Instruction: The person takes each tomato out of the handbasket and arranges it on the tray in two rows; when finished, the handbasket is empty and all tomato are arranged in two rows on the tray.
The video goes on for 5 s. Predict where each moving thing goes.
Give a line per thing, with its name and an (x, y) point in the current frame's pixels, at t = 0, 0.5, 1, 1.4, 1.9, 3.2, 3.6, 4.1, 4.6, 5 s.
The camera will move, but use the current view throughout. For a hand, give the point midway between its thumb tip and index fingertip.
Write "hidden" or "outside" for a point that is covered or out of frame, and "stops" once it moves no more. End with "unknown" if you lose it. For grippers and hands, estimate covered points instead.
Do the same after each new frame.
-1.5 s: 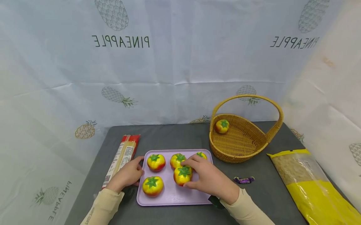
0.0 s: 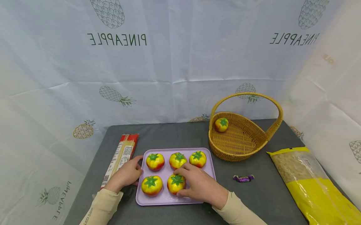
yellow-red tomato with green top: (222, 125) (222, 125) (222, 125) (222, 125) (222, 125) (222, 125) (222, 125) (221, 125) (224, 126) (223, 134)
right hand: (174, 188) (174, 188) (174, 188) (175, 186) (184, 174) (226, 124) (226, 124) (222, 125) (223, 126) (224, 134)

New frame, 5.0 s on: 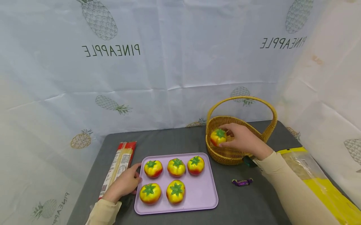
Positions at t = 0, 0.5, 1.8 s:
yellow-red tomato with green top: (218, 137) (209, 163) (199, 187)
right hand: (220, 138) (210, 165) (198, 190)

